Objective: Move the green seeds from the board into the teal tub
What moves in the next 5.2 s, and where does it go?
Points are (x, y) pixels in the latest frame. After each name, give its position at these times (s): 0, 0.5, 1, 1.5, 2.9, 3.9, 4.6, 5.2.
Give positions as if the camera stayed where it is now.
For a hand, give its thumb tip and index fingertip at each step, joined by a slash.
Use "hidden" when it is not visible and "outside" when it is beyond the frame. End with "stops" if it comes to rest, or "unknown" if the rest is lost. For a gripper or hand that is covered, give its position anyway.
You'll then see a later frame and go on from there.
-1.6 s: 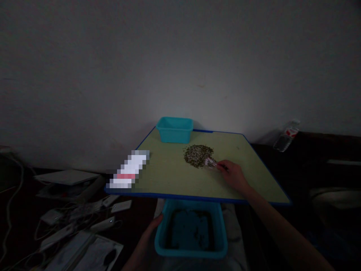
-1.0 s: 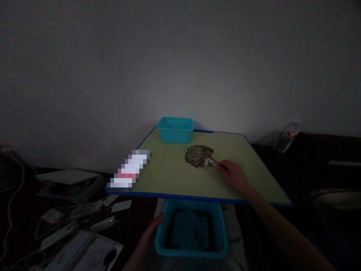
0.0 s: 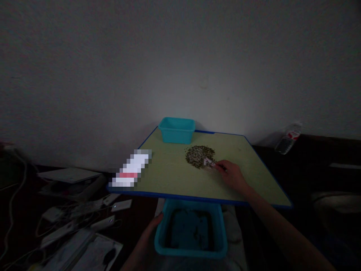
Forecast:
small clear plastic scraper: (209, 163) (208, 163) (208, 164) (207, 165) (205, 164) (205, 164) (202, 163) (202, 162)
right hand: (218, 167)/(216, 165) (216, 166)/(214, 165) (217, 166)/(214, 165) (215, 168)/(213, 167) (214, 168)/(212, 167) (214, 168)/(212, 166) (212, 167)/(209, 166) (211, 167)/(208, 165)

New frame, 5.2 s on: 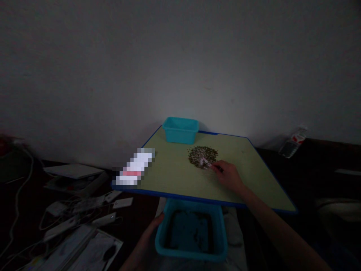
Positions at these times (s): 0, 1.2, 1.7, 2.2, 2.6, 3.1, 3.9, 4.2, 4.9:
small clear plastic scraper: (205, 163) (203, 162) (203, 163) (203, 164) (204, 163) (202, 162) (200, 160) (200, 160) (198, 163)
right hand: (215, 168)/(211, 166) (212, 166)/(210, 165) (212, 168)/(210, 167) (212, 169)/(209, 168) (212, 168)/(210, 167) (210, 167)/(208, 166) (207, 165)/(206, 164) stops

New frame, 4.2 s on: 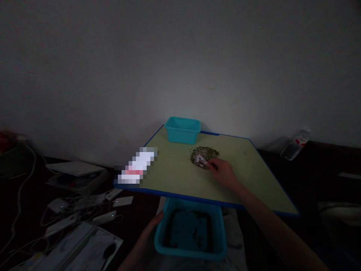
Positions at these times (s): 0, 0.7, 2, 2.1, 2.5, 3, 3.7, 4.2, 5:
small clear plastic scraper: (202, 160) (200, 164) (205, 161) (213, 160) (225, 170) (238, 180) (208, 177) (184, 170) (212, 178)
right hand: (210, 165)/(208, 165) (208, 167)/(207, 167) (214, 166)/(212, 165) (222, 165)/(220, 164) (235, 175)/(232, 174) (251, 183)/(243, 180) (222, 179)/(214, 181) (194, 169)/(192, 172) (225, 180)/(216, 179)

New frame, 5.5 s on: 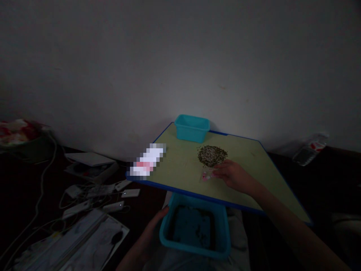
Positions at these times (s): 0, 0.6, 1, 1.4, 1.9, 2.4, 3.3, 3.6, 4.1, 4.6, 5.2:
small clear plastic scraper: (206, 175) (199, 170) (208, 166) (206, 160) (210, 163) (206, 163) (206, 162) (207, 161) (204, 161) (199, 159) (192, 163)
right hand: (219, 175)/(214, 176) (209, 171)/(205, 172) (217, 168)/(211, 166) (217, 161)/(211, 158) (221, 168)/(217, 164) (217, 167)/(212, 164) (215, 169)/(211, 166) (216, 169)/(213, 166) (212, 170)/(210, 171) (205, 167)/(205, 170) (201, 170)/(197, 170)

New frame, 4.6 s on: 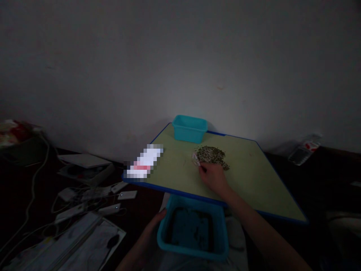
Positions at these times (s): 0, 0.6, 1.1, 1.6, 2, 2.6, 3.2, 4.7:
small clear plastic scraper: (196, 160) (189, 164) (183, 163) (207, 162) (213, 161) (219, 160) (213, 160) (210, 161)
teal plastic tub with seeds: (193, 228) (193, 227) (192, 227) (195, 228) (196, 228) (204, 234) (211, 240) (205, 233)
left hand: (170, 210)/(181, 206) (169, 211)/(180, 207) (168, 211)/(179, 208) (172, 209)/(181, 206) (175, 209)/(184, 206) (183, 216)/(189, 211) (183, 221)/(191, 211) (179, 216)/(188, 209)
right hand: (202, 168)/(202, 171) (198, 171)/(194, 171) (192, 167)/(190, 167) (215, 169)/(213, 168) (221, 167)/(219, 166) (229, 165)/(226, 163) (222, 165)/(219, 163) (219, 166)/(216, 164)

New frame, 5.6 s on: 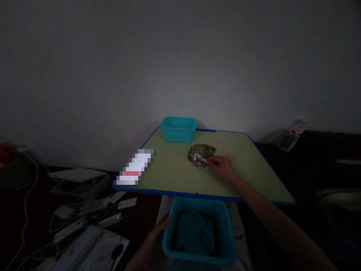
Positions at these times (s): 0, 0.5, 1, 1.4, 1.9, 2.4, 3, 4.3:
small clear plastic scraper: (199, 159) (199, 160) (199, 160) (198, 160) (198, 160) (195, 161) (194, 166) (209, 174)
teal plastic tub with seeds: (199, 230) (199, 230) (199, 230) (199, 230) (199, 231) (196, 229) (192, 227) (191, 225)
left hand: (172, 217)/(182, 208) (170, 218)/(182, 209) (171, 218)/(182, 210) (172, 218)/(184, 210) (174, 217)/(184, 209) (170, 216)/(181, 208) (166, 214)/(177, 208) (165, 214)/(177, 207)
right hand: (208, 162)/(206, 160) (208, 163)/(205, 161) (208, 163)/(206, 162) (208, 163)/(205, 162) (208, 164)/(205, 162) (205, 164)/(202, 163) (204, 167)/(201, 167) (220, 178)/(217, 178)

